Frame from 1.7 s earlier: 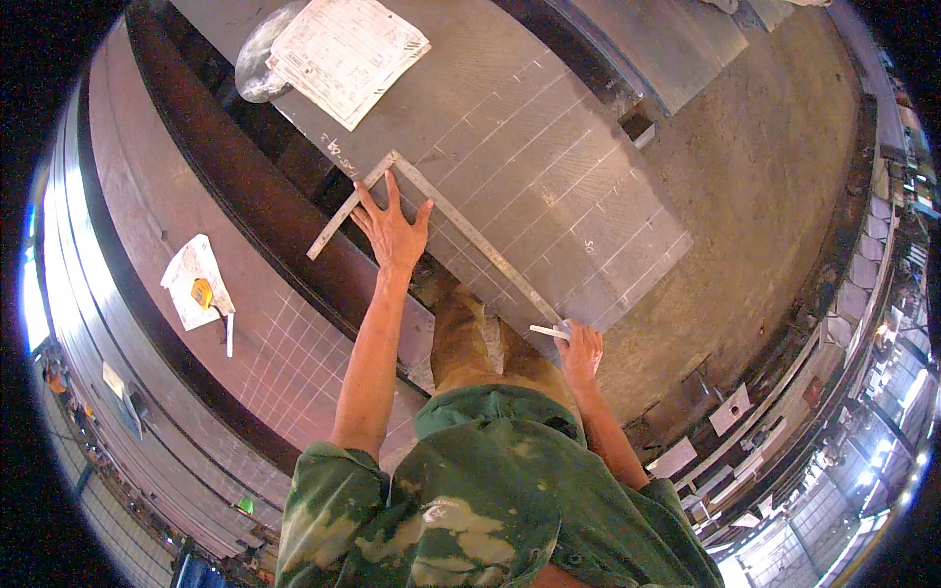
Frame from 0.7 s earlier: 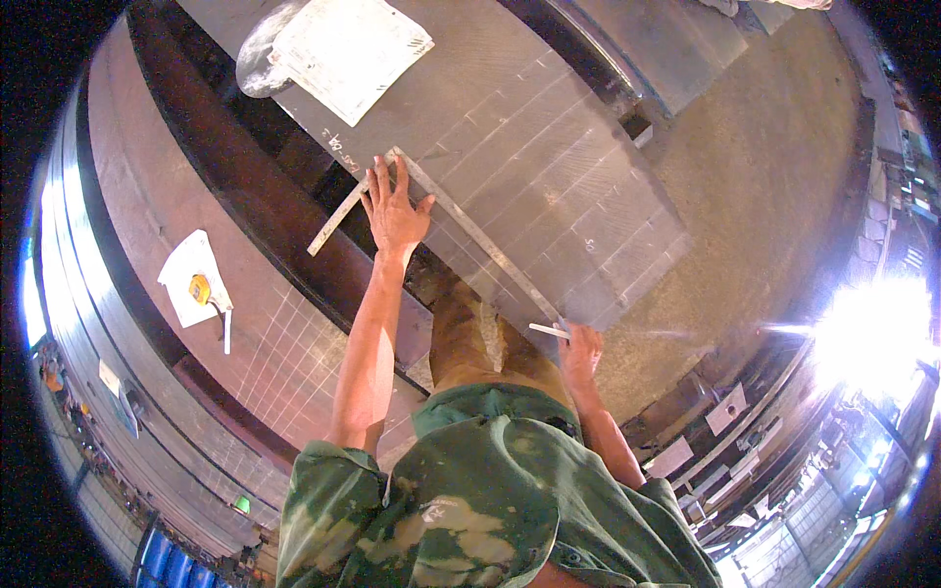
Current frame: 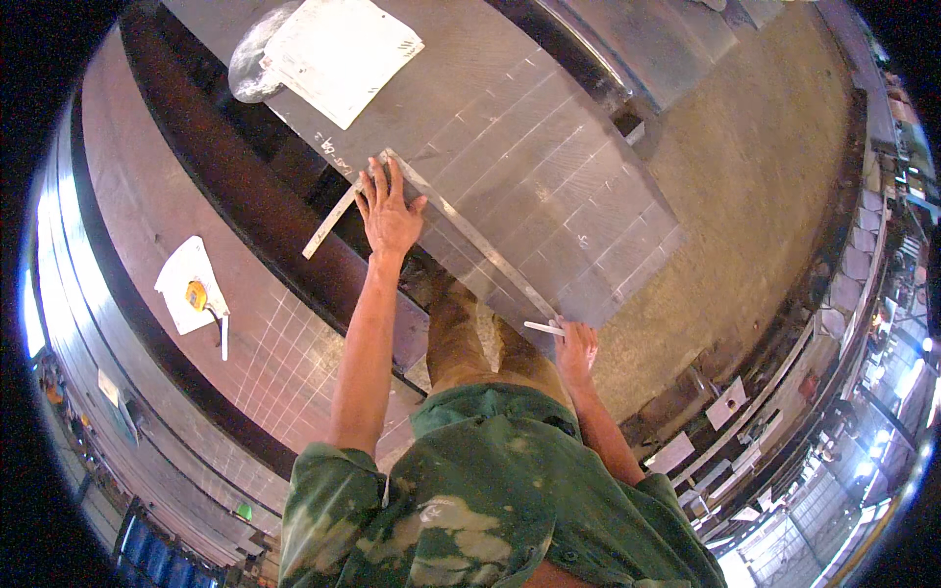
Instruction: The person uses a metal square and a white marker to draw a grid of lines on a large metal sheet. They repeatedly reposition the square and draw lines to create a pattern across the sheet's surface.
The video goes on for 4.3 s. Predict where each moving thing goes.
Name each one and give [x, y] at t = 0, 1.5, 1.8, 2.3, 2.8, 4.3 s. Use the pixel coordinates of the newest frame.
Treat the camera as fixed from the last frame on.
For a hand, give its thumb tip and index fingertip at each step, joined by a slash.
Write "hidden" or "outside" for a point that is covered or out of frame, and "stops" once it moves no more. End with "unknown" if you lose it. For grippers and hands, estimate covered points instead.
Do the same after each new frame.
L-shaped metal square: [451, 216] [451, 214] [451, 213] [452, 212] [453, 211] [481, 217]
white marker stick: [544, 328] [549, 322] [551, 322] [552, 322] [553, 322] [562, 306]
left hand: [423, 198]/[391, 157] [421, 197]/[387, 157] [416, 192]/[388, 158] [384, 177]/[388, 157] [385, 172]/[390, 155] [448, 191]/[413, 160]
right hand: [553, 327]/[561, 323] [556, 324]/[566, 316] [558, 324]/[567, 315] [562, 326]/[568, 315] [563, 327]/[567, 316] [567, 318]/[573, 309]

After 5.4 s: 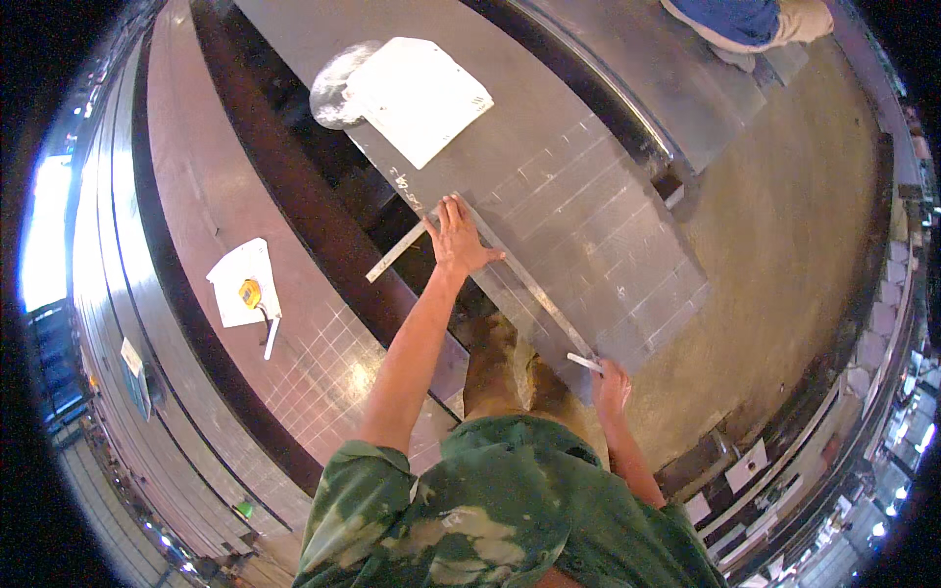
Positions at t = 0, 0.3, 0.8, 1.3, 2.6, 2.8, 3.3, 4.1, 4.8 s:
white marker stick: [585, 363] [580, 362] [575, 365] [577, 364] [475, 199] [467, 198] [495, 225] [563, 308] [576, 326]
right hand: [595, 370]/[600, 361] [592, 369]/[597, 363] [589, 369]/[594, 361] [592, 368]/[596, 365] [491, 219]/[488, 203] [486, 217]/[483, 202] [508, 246]/[508, 241] [583, 329]/[573, 318] [593, 345]/[588, 338]

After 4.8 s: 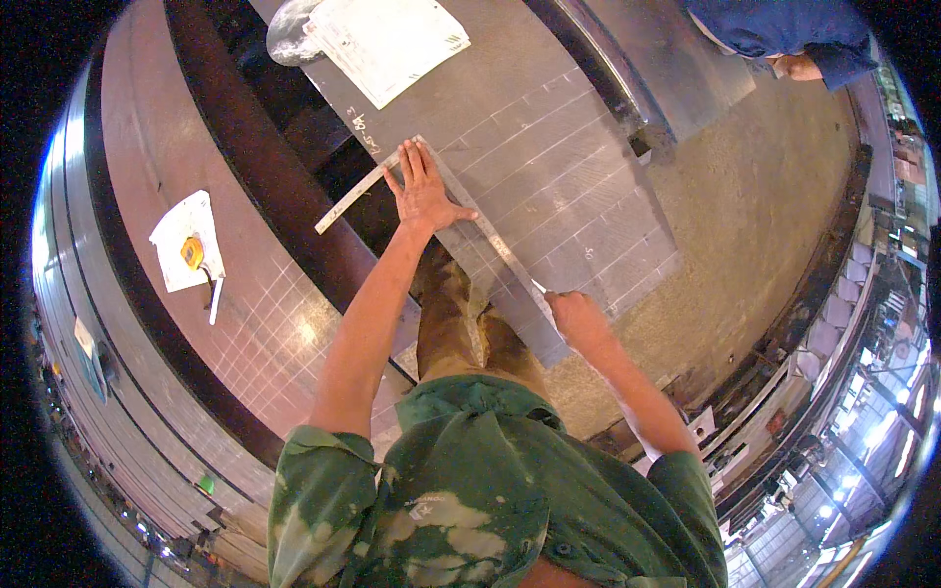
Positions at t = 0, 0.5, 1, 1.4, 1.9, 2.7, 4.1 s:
L-shaped metal square: [470, 207] [471, 212] [467, 209] [487, 195] stops
white marker stick: [540, 287] [561, 310] [543, 325] [557, 311] stops
left hand: [475, 216]/[418, 144] [463, 208]/[415, 143] [405, 152]/[414, 133] [419, 136]/[431, 118] stops
right hand: [557, 309]/[551, 301] [580, 323]/[586, 310] [552, 333]/[563, 323] [564, 321]/[577, 308] stops

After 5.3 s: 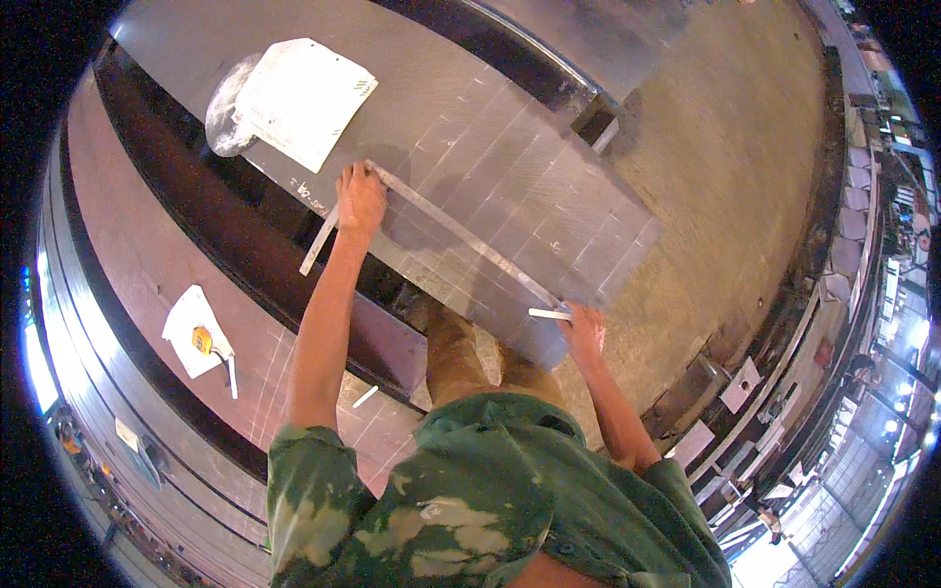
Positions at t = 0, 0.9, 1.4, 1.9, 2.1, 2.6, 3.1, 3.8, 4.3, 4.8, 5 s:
L-shaped metal square: [440, 218] [440, 219] [433, 207] [424, 204] [424, 203] [437, 209] [437, 209] [438, 213] [444, 217] [447, 220] [438, 220]
white marker stick: [548, 315] [553, 301] [411, 161] [395, 170] [391, 169] [457, 216] [506, 252] [528, 273] [553, 292] [550, 301] [543, 306]
left hand: [382, 187]/[369, 172] [439, 218]/[370, 169] [436, 212]/[375, 168] [430, 209]/[377, 169] [431, 211]/[375, 168] [444, 219]/[373, 170] [442, 218]/[374, 171] [442, 217]/[376, 171] [439, 218]/[371, 170] [439, 215]/[375, 172] [397, 203]/[370, 174]
right hand: [561, 319]/[567, 305] [560, 308]/[569, 294] [432, 185]/[432, 169] [417, 189]/[409, 169] [416, 191]/[410, 172] [479, 234]/[472, 221] [529, 271]/[516, 255] [552, 290]/[544, 280] [582, 297]/[583, 284] [555, 308]/[567, 297] [552, 313]/[561, 304]

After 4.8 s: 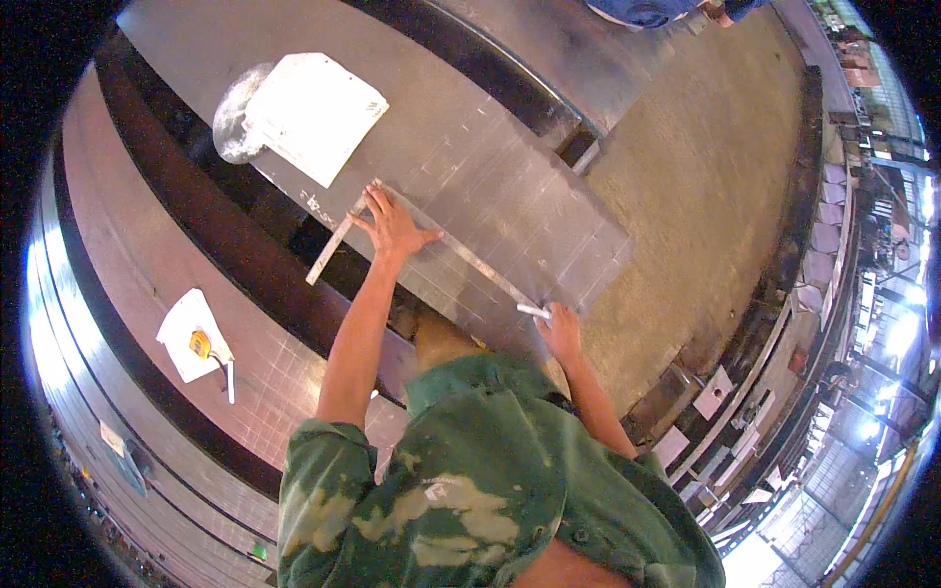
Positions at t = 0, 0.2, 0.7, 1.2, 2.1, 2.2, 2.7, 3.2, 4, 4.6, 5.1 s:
L-shaped metal square: [443, 237] [434, 236] [439, 218] [471, 182] stops
white marker stick: [534, 312] [527, 317] [534, 303] [562, 273] stops
left hand: [436, 232]/[378, 189] [397, 219]/[373, 190] [367, 190]/[367, 161] [401, 153]/[404, 131] [408, 144]/[410, 132] [409, 144]/[411, 133] [430, 159]/[413, 135] [444, 168]/[413, 131] [404, 145]/[407, 132] [438, 159]/[413, 140] [465, 184]/[412, 136]
right hand: [538, 318]/[549, 308] [535, 323]/[544, 314] [545, 310]/[554, 296] [568, 279]/[577, 263] [568, 279]/[575, 267] stops

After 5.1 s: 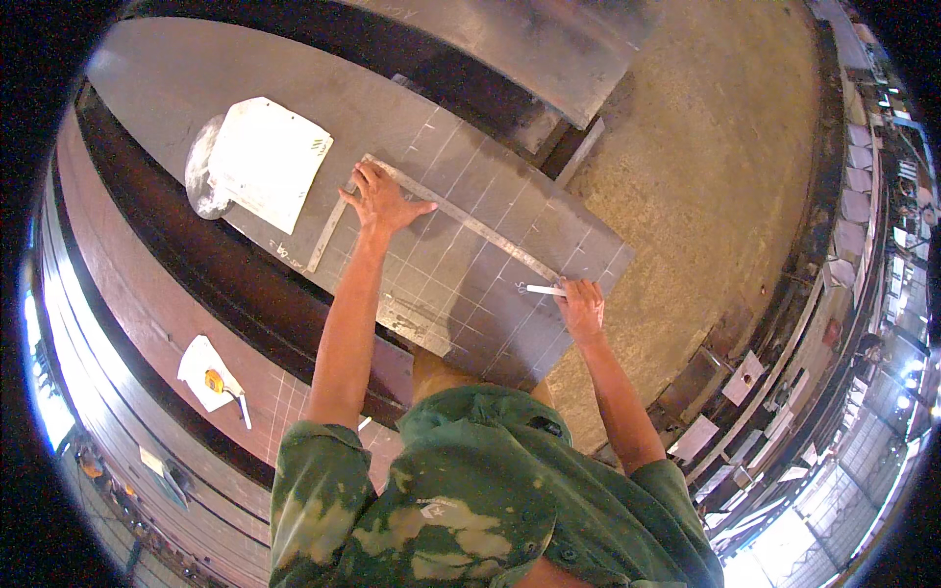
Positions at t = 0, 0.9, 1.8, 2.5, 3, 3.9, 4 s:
L-shaped metal square: [444, 206] [426, 199] [443, 201] [442, 202] [446, 202] [459, 184] [459, 184]
white marker stick: [545, 290] [404, 166] [508, 236] [537, 258] [573, 279] stops
left hand: [432, 207]/[369, 164] [435, 204]/[372, 162] [440, 207]/[377, 165] [440, 205]/[374, 164] [400, 185]/[371, 160] [377, 159]/[382, 139] [377, 159]/[382, 139]
right hand: [557, 298]/[563, 283] [422, 181]/[418, 170] [530, 249]/[518, 237] [557, 268]/[552, 262] [582, 294]/[588, 276] [587, 284]/[593, 268] [587, 285]/[593, 268]

